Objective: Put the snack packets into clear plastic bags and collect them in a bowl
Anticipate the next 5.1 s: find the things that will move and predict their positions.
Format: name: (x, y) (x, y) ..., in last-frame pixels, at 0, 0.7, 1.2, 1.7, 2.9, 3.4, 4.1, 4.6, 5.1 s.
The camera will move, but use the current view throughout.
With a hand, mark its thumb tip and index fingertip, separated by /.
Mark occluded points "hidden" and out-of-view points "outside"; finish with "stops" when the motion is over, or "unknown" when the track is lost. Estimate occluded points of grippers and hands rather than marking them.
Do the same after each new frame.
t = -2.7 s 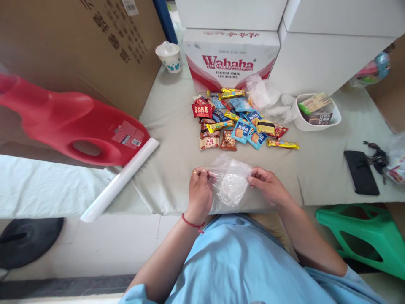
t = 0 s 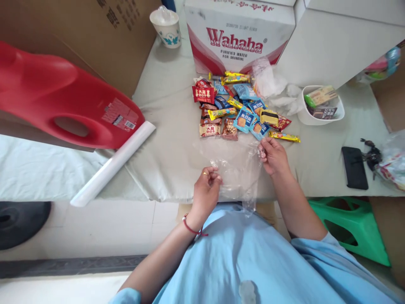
dark blue snack packets: (254, 106) (254, 106) (254, 106) (254, 106) (256, 64) (263, 87) (242, 94) (247, 85) (248, 168)
left hand: (222, 175)/(215, 169) (200, 181)/(205, 175) (198, 186)/(200, 170) (206, 171)/(208, 155) (205, 172)/(207, 155) (205, 171)/(207, 156) (205, 170)/(206, 157) (205, 171)/(207, 157) (212, 176)/(205, 154)
right hand: (260, 137)/(264, 143) (270, 134)/(271, 131) (290, 172)/(280, 172) (258, 172)/(246, 165) (248, 59)/(250, 57) (257, 90)/(260, 85) (241, 99)/(244, 95) (244, 94)/(247, 83) (250, 173)/(241, 163)

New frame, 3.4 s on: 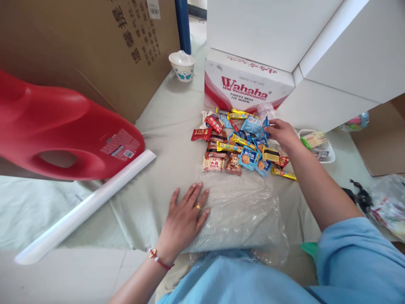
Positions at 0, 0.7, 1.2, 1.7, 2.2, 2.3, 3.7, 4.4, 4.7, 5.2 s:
clear plastic wrap sheet: (244, 213) (244, 213) (244, 213) (244, 213) (244, 213) (244, 213) (235, 215) (231, 192) (225, 191) (223, 195)
dark blue snack packets: (266, 127) (246, 130) (252, 124) (252, 206) (229, 202) (230, 202) (237, 203) (237, 203) (239, 200) (235, 198)
left hand: (207, 210)/(209, 192) (206, 209)/(209, 192) (207, 210)/(210, 192) (214, 216)/(208, 189) (214, 216)/(209, 188) (214, 215)/(209, 188) (195, 243)/(205, 220) (175, 208)/(170, 200) (231, 218)/(244, 204) (237, 210)/(242, 200)
right hand: (262, 130)/(264, 126) (247, 135)/(249, 132) (250, 133)/(253, 123) (254, 215)/(245, 201) (231, 217)/(222, 194) (231, 219)/(225, 191) (265, 241)/(257, 238) (266, 186)/(261, 174) (242, 175)/(237, 166) (244, 197)/(239, 198)

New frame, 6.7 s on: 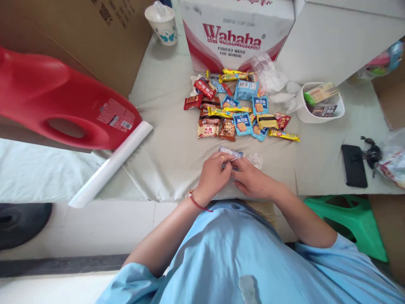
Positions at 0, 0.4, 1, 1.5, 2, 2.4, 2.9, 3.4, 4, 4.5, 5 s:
clear plastic wrap sheet: (235, 156) (238, 161) (233, 158) (220, 153) (232, 146) (241, 154) (363, 89) (329, 93) (336, 95) stops
dark blue snack packets: (230, 155) (229, 156) (230, 157) (220, 153) (232, 147) (241, 155) (362, 90) (329, 93) (336, 95) stops
clear plastic wrap sheet: (270, 75) (270, 75) (270, 75) (270, 75) (270, 75) (270, 75) (270, 75) (270, 75) (273, 85) (224, 153) (221, 156)
left hand: (228, 164)/(236, 161) (232, 175)/(239, 162) (230, 176)/(239, 163) (227, 179)/(234, 166) (202, 165)/(206, 165) (244, 153)/(241, 150) (207, 164)/(207, 166) (195, 178)/(198, 176) (182, 181)/(185, 179) (226, 153)/(222, 152) (212, 160)/(208, 157)
right hand: (233, 181)/(224, 177) (255, 156)/(256, 152) (248, 173)/(248, 162) (225, 147)/(221, 147) (230, 149)/(226, 146) (251, 149)/(246, 146) (373, 78)/(359, 84) (346, 78)/(332, 83) (280, 90)/(282, 97) (235, 151)/(235, 152) (238, 156)/(241, 149)

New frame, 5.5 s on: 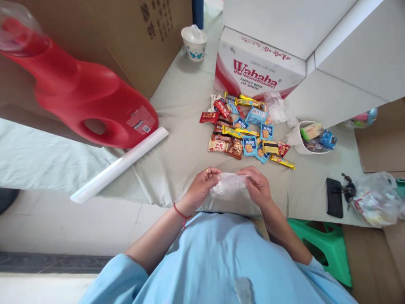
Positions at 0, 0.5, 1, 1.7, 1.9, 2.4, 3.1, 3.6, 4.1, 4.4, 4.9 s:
clear plastic wrap sheet: (230, 185) (236, 183) (237, 181) (235, 186) (230, 187) (228, 188) (226, 185) (228, 185) (222, 188) (235, 185) (239, 187)
left hand: (224, 178)/(221, 175) (222, 168)/(221, 158) (214, 158)/(214, 166) (214, 171)/(215, 173) (214, 176)/(217, 175) (210, 171)/(216, 175) (200, 160)/(198, 164) (203, 192)/(198, 189) (213, 173)/(205, 158) (216, 165)/(215, 162) (219, 175)/(220, 168)
right hand: (242, 177)/(236, 176) (247, 174)/(245, 177) (266, 181)/(261, 175) (248, 169)/(243, 167) (230, 171)/(227, 170) (234, 170)/(229, 171) (249, 204)/(241, 204) (254, 175)/(253, 173) (233, 178)/(231, 179) (258, 177)/(257, 178) (259, 177)/(266, 163)

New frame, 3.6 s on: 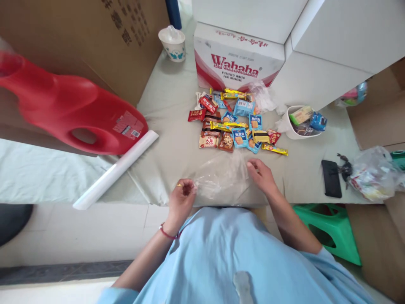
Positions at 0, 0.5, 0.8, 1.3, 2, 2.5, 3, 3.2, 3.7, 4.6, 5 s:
clear plastic wrap sheet: (221, 178) (216, 181) (229, 177) (233, 178) (229, 177) (234, 178) stops
brown snack packet: (226, 141) (226, 141) (226, 141) (226, 141) (226, 141) (226, 141) (225, 143) (231, 140) (229, 174) (261, 163) (230, 172)
left hand: (197, 187)/(193, 185) (205, 167)/(196, 155) (208, 160)/(208, 158) (212, 169)/(212, 162) (215, 185)/(212, 162) (206, 170)/(206, 159) (222, 185)/(222, 169) (222, 185)/(222, 168) (221, 183)/(223, 166) (217, 192)/(213, 163) (218, 193)/(213, 163)
right hand: (246, 165)/(246, 164) (225, 170)/(223, 171) (250, 166)/(250, 167) (252, 167)/(259, 153) (252, 204)/(243, 192) (276, 185)/(268, 181) (227, 142)/(218, 138) (233, 137)/(231, 133) (232, 179)/(225, 169) (249, 169)/(252, 154) (228, 183)/(224, 162)

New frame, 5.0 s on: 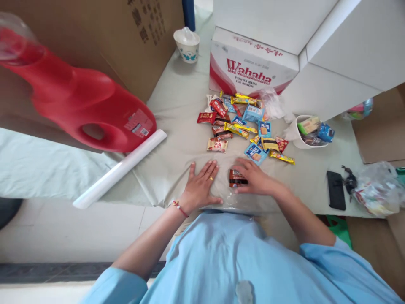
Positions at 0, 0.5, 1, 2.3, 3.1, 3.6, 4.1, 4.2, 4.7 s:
clear plastic wrap sheet: (235, 187) (235, 187) (235, 187) (235, 187) (235, 187) (235, 191) (238, 183) (237, 182) (230, 176)
brown snack packet: (237, 177) (238, 178) (238, 178) hidden (233, 185) (238, 185) (238, 185) (238, 185) (228, 182)
dark brown snack packet: (219, 125) (226, 116) (233, 107) (246, 172) (234, 179) (238, 180) (238, 180) (238, 180) (229, 177)
left hand: (223, 198)/(219, 167) (219, 184)/(220, 167) (222, 187)/(219, 167) (220, 186)/(217, 165) (217, 186)/(216, 165) (204, 209)/(213, 203) (215, 174)/(212, 177) (214, 172)/(211, 175) (206, 187)/(209, 181)
right hand: (233, 189)/(231, 167) (210, 126)/(215, 115) (227, 120)/(228, 109) (244, 178)/(244, 166) (231, 190)/(233, 173) (260, 215)/(253, 210) (264, 182)/(263, 187) (267, 178)/(265, 176) (231, 183)/(226, 180)

